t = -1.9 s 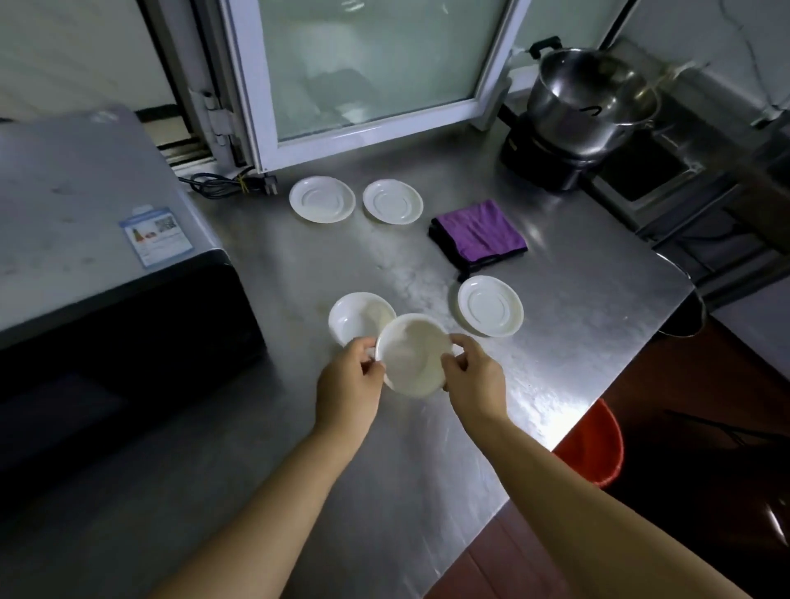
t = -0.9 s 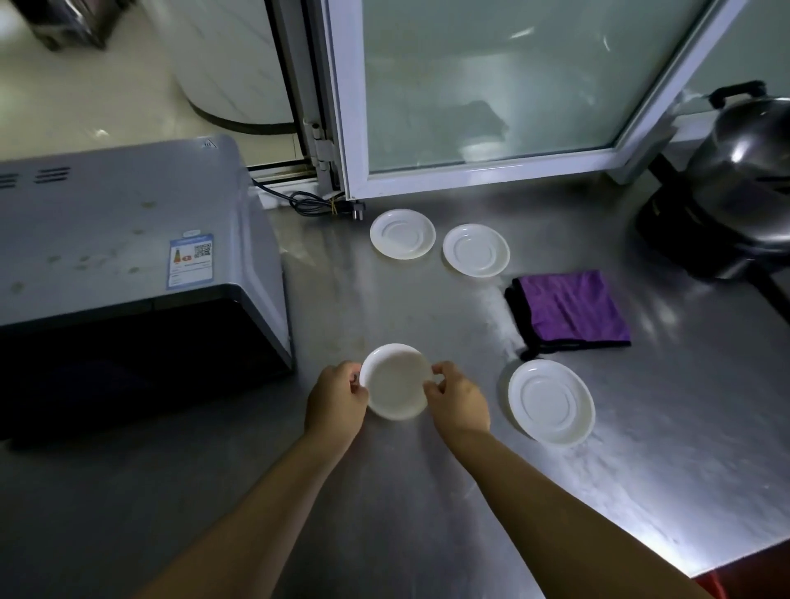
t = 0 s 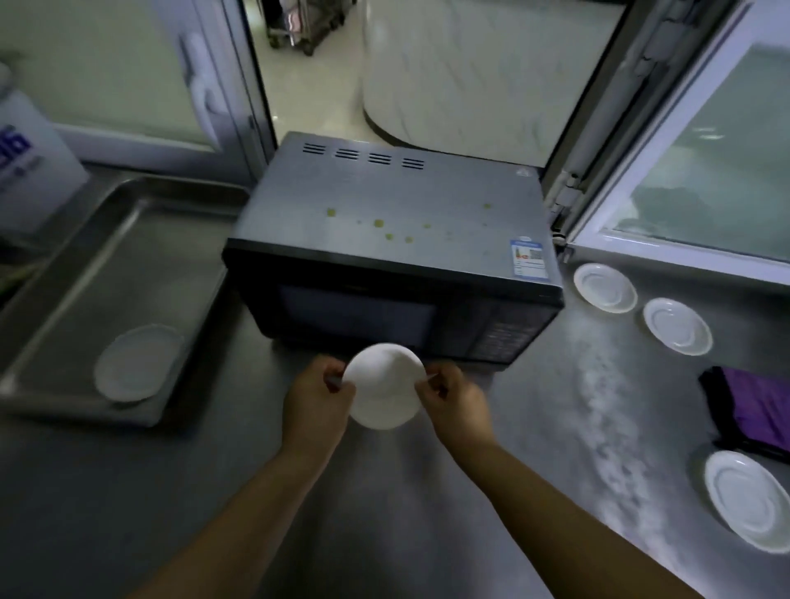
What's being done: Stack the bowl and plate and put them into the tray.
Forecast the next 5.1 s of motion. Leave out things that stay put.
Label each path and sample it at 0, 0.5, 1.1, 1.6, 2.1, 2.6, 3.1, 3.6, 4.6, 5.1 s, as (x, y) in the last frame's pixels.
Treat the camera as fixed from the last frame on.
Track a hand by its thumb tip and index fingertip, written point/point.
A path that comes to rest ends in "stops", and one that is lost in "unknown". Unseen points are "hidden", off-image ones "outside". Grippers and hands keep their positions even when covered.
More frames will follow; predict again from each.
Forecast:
white bowl: (384, 387) (93, 332) (65, 351) (54, 348) stops
larger white plate: (749, 500) (749, 500) (749, 500) (749, 500) (749, 500) (749, 500) (749, 500) (746, 499) (668, 397) (636, 372)
left hand: (347, 388)/(348, 379) outside outside (145, 366)/(156, 357) (378, 465)/(390, 453) (560, 540)/(566, 525) (611, 477)/(613, 465) (663, 462)/(660, 451) (652, 394)/(659, 400) (624, 373)/(634, 371)
right hand: (417, 382)/(421, 376) (188, 360)/(181, 359) (175, 361)/(165, 364) (259, 377)/(252, 381) (500, 517)/(490, 503) outside outside outside (735, 354)/(734, 355) (709, 331)/(718, 334)

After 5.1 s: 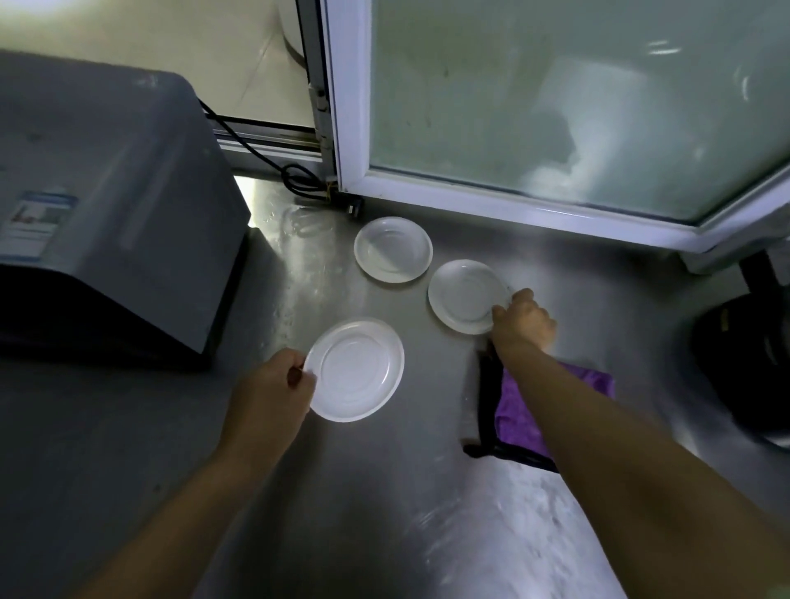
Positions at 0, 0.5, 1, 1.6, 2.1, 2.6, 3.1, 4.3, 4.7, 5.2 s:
larger white plate: (354, 369) (326, 333) (309, 322) (303, 325) (287, 363) (190, 459) outside outside outside outside
small white saucer: (468, 296) (420, 249) (389, 248) (380, 260) (356, 339) hidden hidden hidden hidden hidden
left hand: (305, 378)/(311, 376) (279, 340)/(284, 338) (264, 327)/(271, 321) (253, 335)/(259, 329) (220, 391)/(226, 393) (94, 498)/(90, 492) outside outside outside outside
right hand: (501, 306)/(516, 308) (456, 259)/(460, 259) (421, 246)/(429, 246) (411, 260)/(417, 256) (366, 334)/(374, 331) (256, 415)/(245, 418) outside outside outside outside

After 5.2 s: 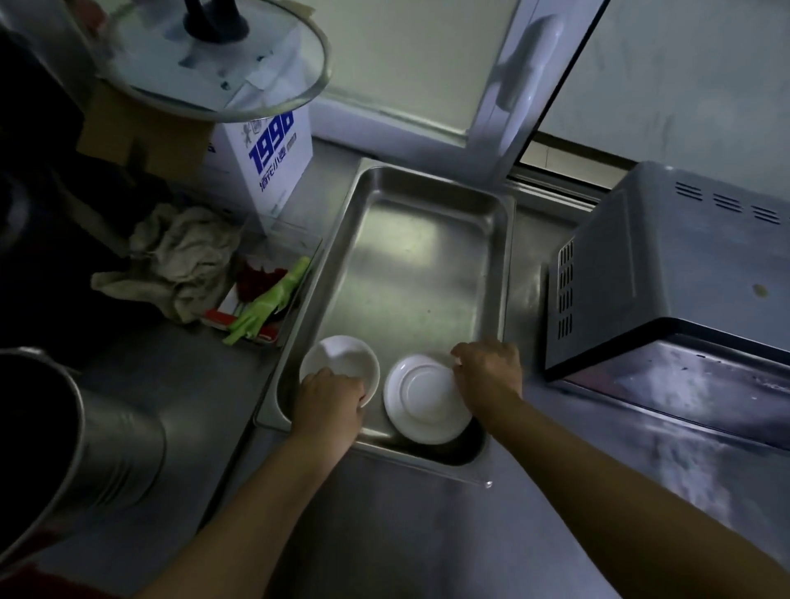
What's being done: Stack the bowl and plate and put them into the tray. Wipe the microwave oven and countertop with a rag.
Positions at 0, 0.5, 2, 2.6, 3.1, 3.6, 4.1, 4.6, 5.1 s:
left hand: (361, 397)/(359, 394) (417, 363)/(419, 357) outside outside outside outside outside outside outside
right hand: (466, 359)/(456, 356) (499, 384)/(491, 384) outside outside outside outside outside outside outside

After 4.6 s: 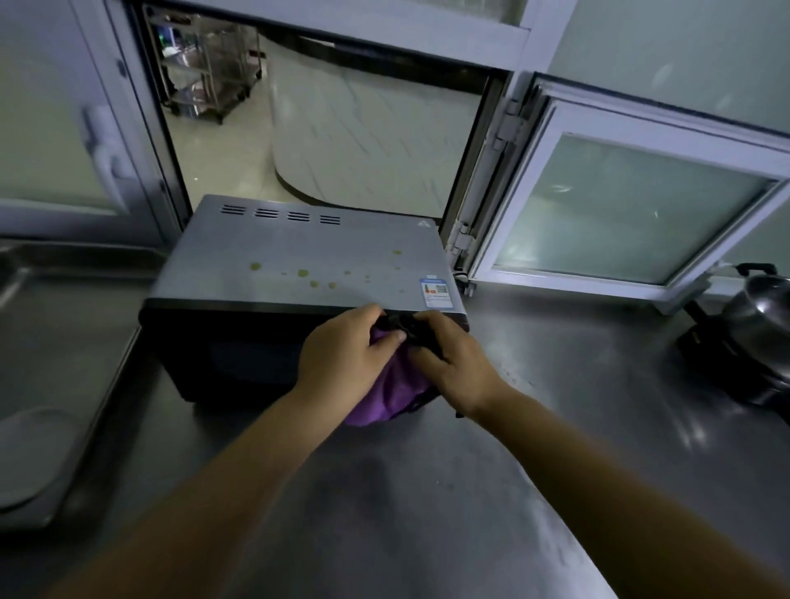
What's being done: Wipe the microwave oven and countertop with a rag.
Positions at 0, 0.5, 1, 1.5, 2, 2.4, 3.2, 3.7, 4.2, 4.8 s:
purple rag with black trim: (393, 374) (406, 298) (402, 296) (398, 287) (398, 250) (394, 219) (379, 219) (372, 258) (359, 276) (345, 218)
left hand: (400, 329)/(382, 330) (390, 249)/(384, 241) (364, 270)/(388, 263) (346, 254)/(339, 238) (291, 243)/(277, 233) (282, 239)/(268, 233) (283, 238)/(267, 233) (263, 242)/(257, 245) (240, 243)/(248, 233) (233, 241)/(233, 238)
right hand: (410, 351)/(405, 325) (432, 258)/(425, 246) (416, 297)/(410, 273) (398, 305)/(385, 274) (400, 262)/(389, 238) (395, 228)/(387, 208) (377, 233)/(368, 212) (369, 275)/(361, 247) (350, 290)/(343, 259) (339, 226)/(335, 207)

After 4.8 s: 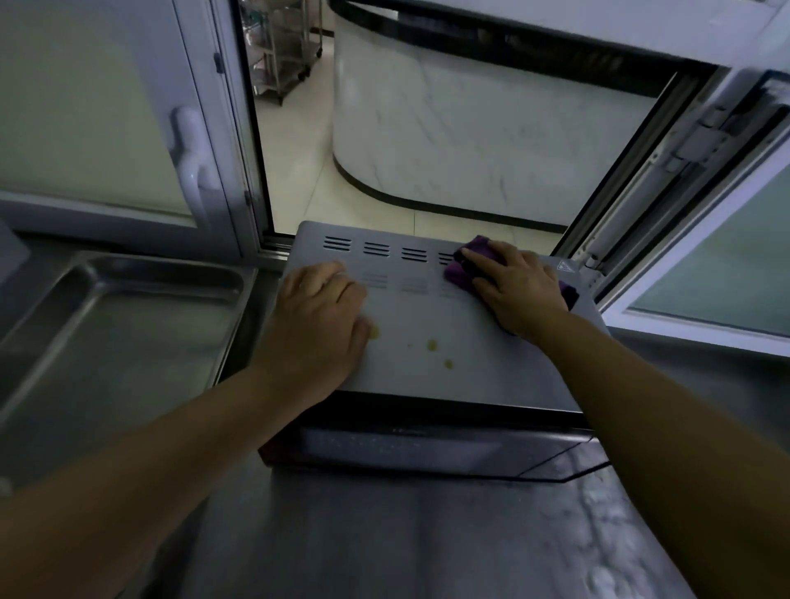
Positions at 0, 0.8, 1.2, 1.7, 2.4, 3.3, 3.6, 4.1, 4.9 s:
purple rag with black trim: (479, 266) (458, 270) (442, 334) (406, 341) (389, 237) (356, 330) (327, 342) (323, 242) (297, 244)
left hand: (363, 314)/(356, 301) (349, 306)/(341, 306) (342, 316)/(338, 313) (301, 305)/(303, 290) (298, 295)/(302, 276) (258, 296)/(263, 289) (200, 301)/(206, 290) (209, 294)/(213, 270) (161, 325)/(170, 298)
right hand: (473, 277)/(465, 248) (450, 285)/(439, 254) (434, 354)/(420, 311) (391, 364)/(384, 315) (379, 247)/(372, 219) (345, 362)/(332, 308) (318, 367)/(302, 317) (313, 257)/(306, 226) (286, 261)/(279, 231)

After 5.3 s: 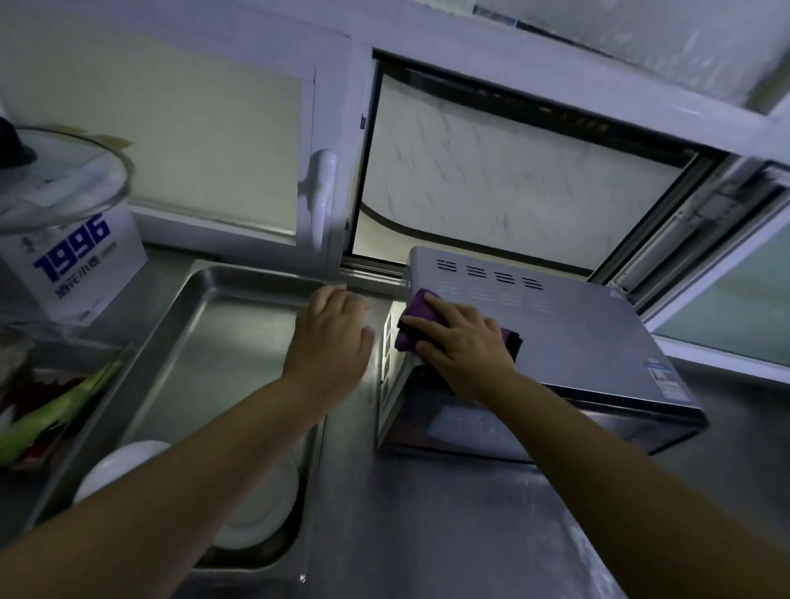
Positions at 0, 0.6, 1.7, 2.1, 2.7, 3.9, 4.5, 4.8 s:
purple rag with black trim: (426, 324) (414, 317) (412, 285) (418, 333) (367, 335) (403, 300) (403, 266) (403, 301)
left hand: (366, 322)/(366, 305) (341, 317)/(345, 301) (342, 327)/(343, 305) (338, 344)/(341, 321) (366, 337)/(373, 352) (403, 304)/(397, 284) (404, 269)/(399, 250) (403, 308)/(400, 284)
right hand: (416, 341)/(403, 312) (404, 328)/(393, 321) (392, 299)/(385, 295) (400, 372)/(387, 335) (359, 358)/(365, 301) (429, 280)/(423, 269) (433, 277)/(426, 265) (437, 280)/(429, 263)

